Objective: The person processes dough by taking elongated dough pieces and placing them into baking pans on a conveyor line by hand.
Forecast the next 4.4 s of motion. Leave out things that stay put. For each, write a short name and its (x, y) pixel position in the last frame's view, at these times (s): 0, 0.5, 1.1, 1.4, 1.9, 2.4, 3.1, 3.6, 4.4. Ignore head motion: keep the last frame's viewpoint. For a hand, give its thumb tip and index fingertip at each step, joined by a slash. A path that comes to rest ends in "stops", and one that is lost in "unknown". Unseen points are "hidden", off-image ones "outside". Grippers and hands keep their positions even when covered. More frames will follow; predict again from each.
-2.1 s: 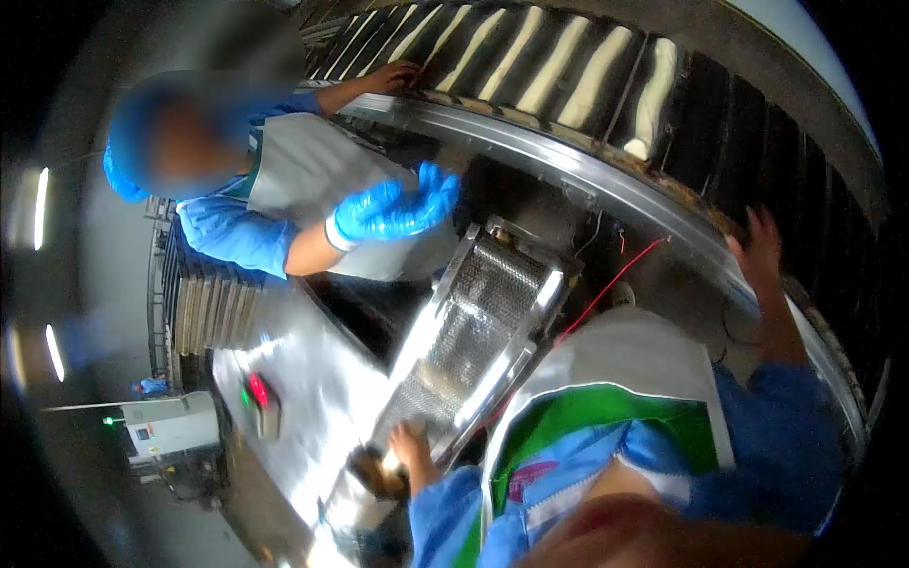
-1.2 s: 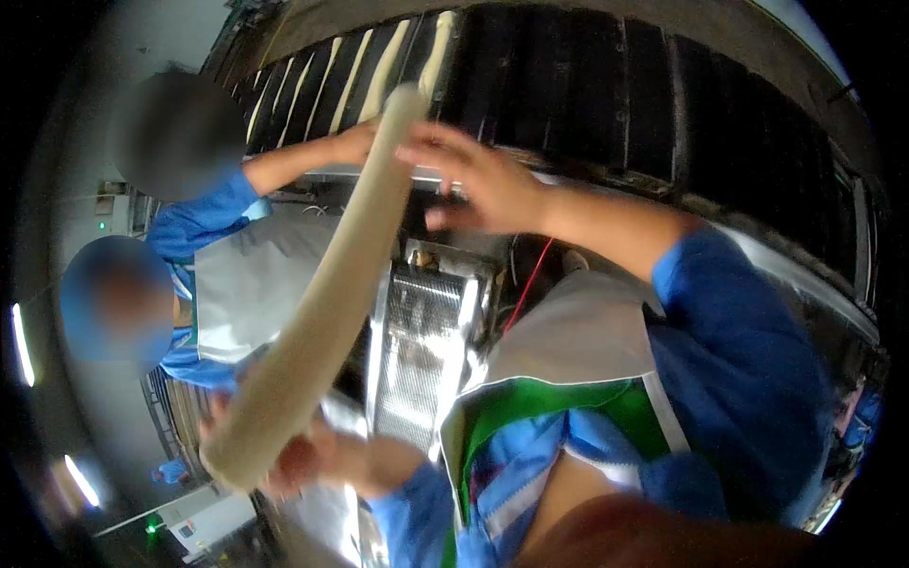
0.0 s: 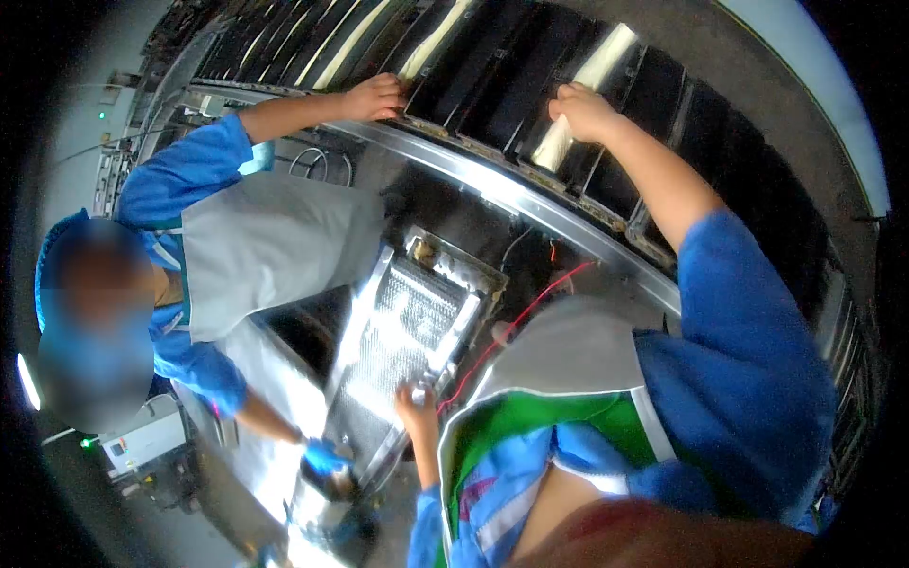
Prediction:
elongated pale dough piece: (585, 91) (599, 75) stops
elongated pale dough piece: hidden hidden hidden hidden hidden (252, 511) (258, 494) (203, 475) outside
left hand: (426, 390)/(409, 381) (303, 447)/(291, 440) (274, 501)/(263, 499) (257, 485)/(244, 480) (265, 487)/(254, 485) (268, 496)/(256, 492) (266, 471)/(256, 465) (151, 478)/(146, 465) unknown
right hand: (574, 124)/(567, 118) (384, 300)/(379, 278) (315, 448)/(320, 434) (300, 410)/(304, 392) (329, 426)/(336, 409) (326, 450)/(329, 432) (344, 374)/(355, 344) (625, 192)/(667, 135) unknown

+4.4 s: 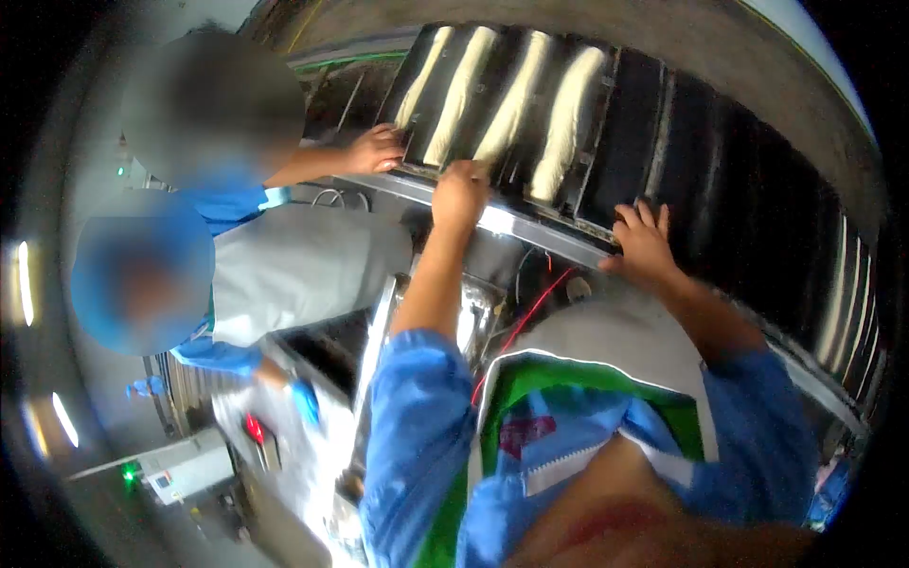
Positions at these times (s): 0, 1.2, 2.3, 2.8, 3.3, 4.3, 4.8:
elongated pale dough piece: (511, 102) (296, 233) stops
elongated pale dough piece: hidden hidden hidden (289, 467) (289, 467) (323, 477) (325, 472)
left hand: (475, 181)/(471, 167) (277, 468)/(268, 465) (287, 433)/(276, 433) (308, 434)/(299, 431) (327, 459)/(315, 457) (334, 464)/(324, 458) (334, 455)/(331, 451)
right hand: (605, 267)/(615, 234) (290, 401)/(288, 387) (307, 347)/(300, 329) (394, 367)/(403, 352) (385, 391)/(380, 378) (400, 389)/(401, 374) (417, 394)/(422, 379)

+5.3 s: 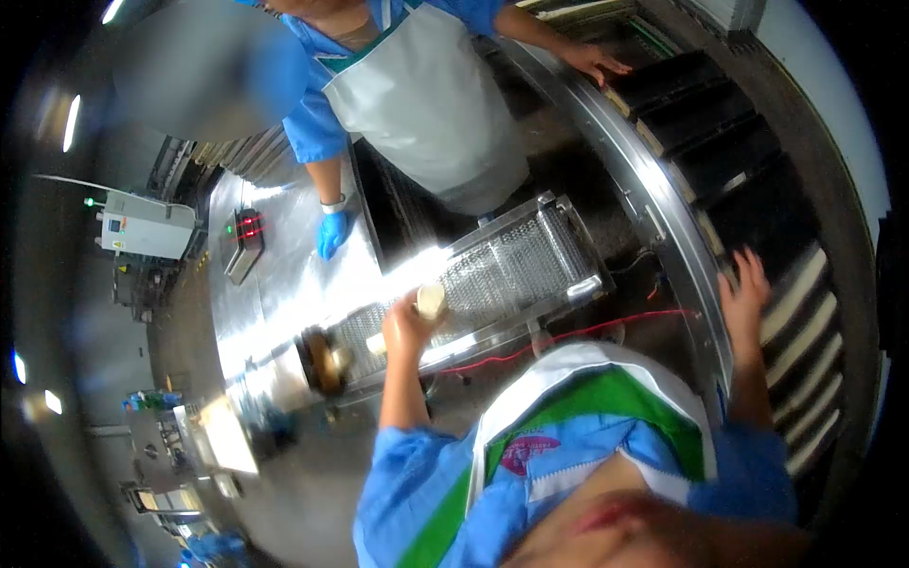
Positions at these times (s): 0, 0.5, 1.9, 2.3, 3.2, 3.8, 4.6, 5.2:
elongated pale dough piece: (409, 317) (486, 217) (763, 205) stops
elongated pale dough piece: hidden hidden hidden hidden (330, 361) (442, 204) (730, 157) (730, 157)
left hand: (446, 310)/(423, 288) (659, 60)/outside (506, 288)/(487, 270) (416, 341)/(389, 326) (361, 321)/(354, 309) (588, 64)/(507, 36) (764, 160)/(764, 151) (346, 315)/(334, 304)
right hand: (724, 276)/(739, 252) (679, 166)/(685, 108) (754, 235)/(767, 232) (732, 289)/(756, 279) (735, 298)/(761, 287) (798, 292)/(814, 294) (819, 266)/(830, 261) (736, 301)/(765, 284)

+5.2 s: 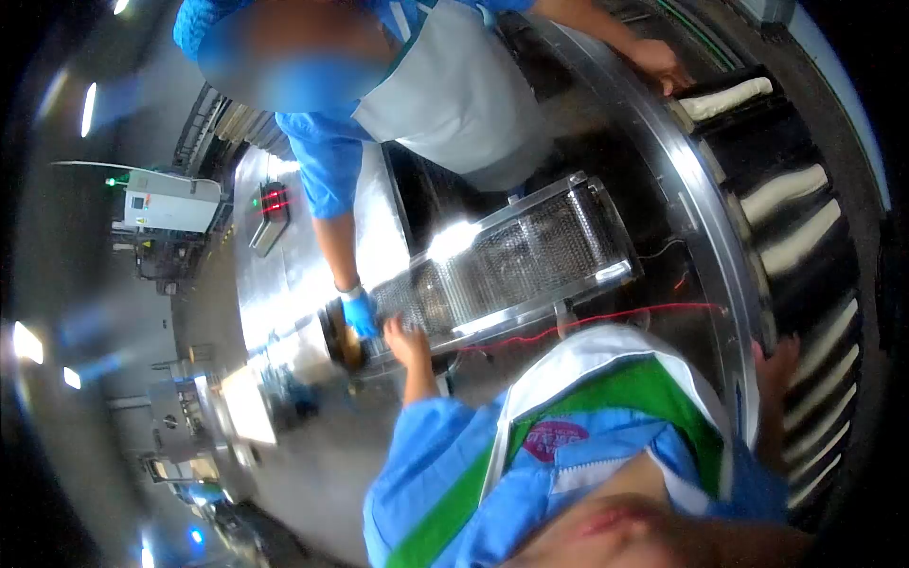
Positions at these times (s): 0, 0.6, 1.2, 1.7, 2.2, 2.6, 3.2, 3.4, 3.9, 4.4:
elongated pale dough piece: hidden hidden hidden hidden (342, 328) (358, 326) (367, 234) (391, 177) (616, 39) (619, 40)
left hand: (416, 327)/(403, 316) (388, 339)/(369, 330) (376, 331)/(360, 320) (377, 336)/(358, 326) (379, 342)/(360, 333) (384, 331)/(367, 321) (378, 239)/(369, 239) (333, 186)/(315, 188) (574, 68)/(565, 57) (582, 102)/(578, 86)
right hand: (760, 345)/(787, 335) (718, 314)/(747, 309) (689, 289)/(723, 284) (672, 260)/(705, 248) (651, 226)/(679, 208) (643, 199)/(666, 183) (600, 103)/(619, 84) (591, 105)/(608, 86) (579, 113)/(592, 91) (729, 206)/(739, 193)

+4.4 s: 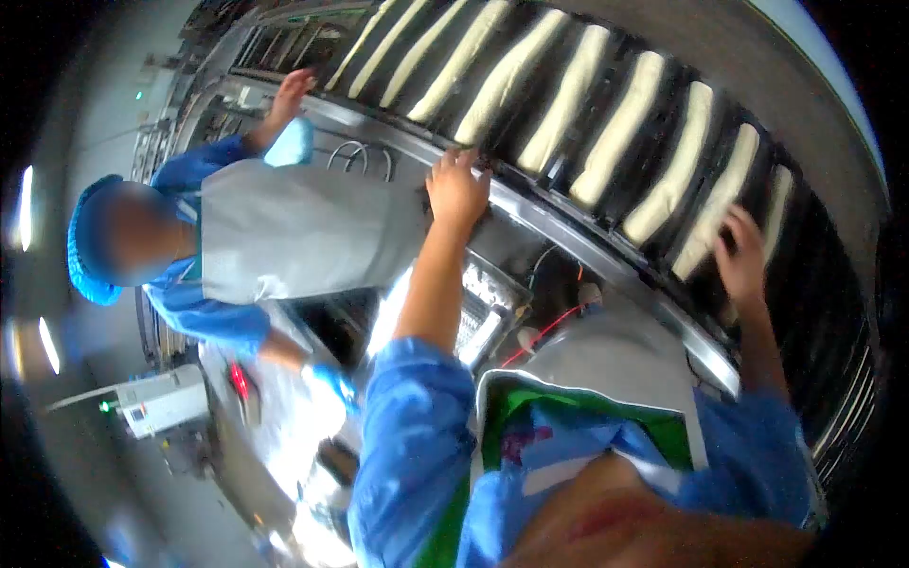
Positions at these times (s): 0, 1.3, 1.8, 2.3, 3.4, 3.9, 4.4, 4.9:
elongated pale dough piece: hidden hidden hidden hidden (432, 510) (510, 551) (805, 233) (752, 166)
left hand: (483, 177)/(471, 156) (414, 402)/(400, 400) (452, 452)/(435, 449) (483, 495)/(461, 500) (450, 490)/(434, 481) (450, 538)/(428, 538) (817, 331)/(809, 305) (748, 247)/(748, 236)
right hand: (716, 238)/(725, 217) (772, 321)/(792, 314) (781, 344)/(791, 345) (785, 332)/(796, 341) (756, 315)/(772, 286) (764, 303)/(776, 280) (761, 311)/(772, 282) (765, 310)/(774, 281)

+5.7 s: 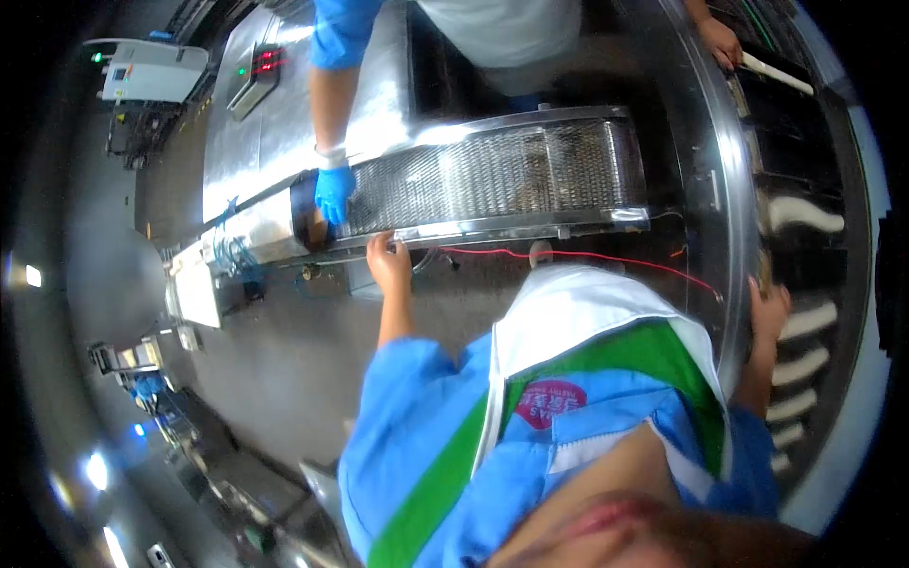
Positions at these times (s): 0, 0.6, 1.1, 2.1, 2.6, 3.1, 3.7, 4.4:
elongated pale dough piece: hidden hidden hidden (318, 206) (323, 196) (359, 167) hidden (842, 292)
left hand: (399, 243)/(391, 235) (385, 246)/(372, 236) (364, 236)/(341, 224) (341, 225)/(318, 215) (343, 201)/(336, 181) (380, 168)/(362, 153) unknown
right hand: (752, 281)/(769, 292) (744, 281)/(768, 285) (742, 279)/(769, 284) (735, 285)/(764, 295) (742, 285)/(764, 294) (773, 279)/(791, 287) (793, 305)/(807, 302) (801, 312)/(812, 305)

